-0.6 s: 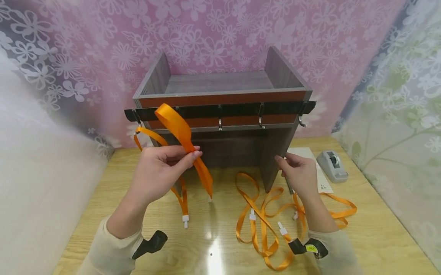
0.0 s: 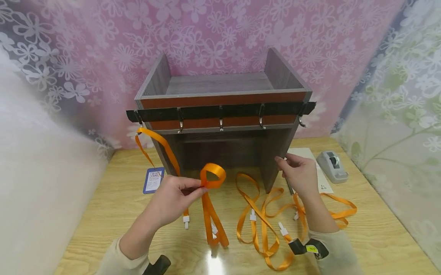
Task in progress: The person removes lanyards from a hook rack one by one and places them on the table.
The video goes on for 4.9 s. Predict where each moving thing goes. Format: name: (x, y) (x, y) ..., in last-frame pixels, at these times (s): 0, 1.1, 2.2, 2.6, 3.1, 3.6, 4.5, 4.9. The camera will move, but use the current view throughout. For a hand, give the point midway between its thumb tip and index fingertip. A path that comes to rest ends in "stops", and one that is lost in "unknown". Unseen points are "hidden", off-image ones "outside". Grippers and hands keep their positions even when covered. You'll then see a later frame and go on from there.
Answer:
orange lanyard with white clip: (208, 203) (208, 231) stops
orange lanyard with white clip: (174, 166) (174, 166) (174, 166) (174, 166) (172, 168) (174, 165) (169, 161) (151, 163)
left hand: (213, 190) (208, 207) (170, 182) (177, 180) (184, 170) (188, 167) (181, 167) (161, 168)

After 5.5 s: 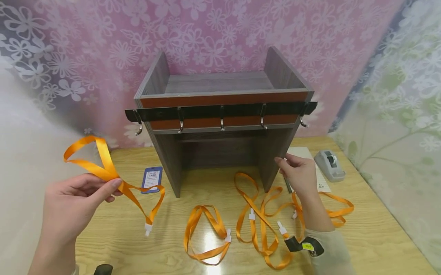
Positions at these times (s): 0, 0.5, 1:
orange lanyard with white clip: (114, 178) (124, 190) (146, 209)
left hand: (124, 183) (134, 196) (155, 217)

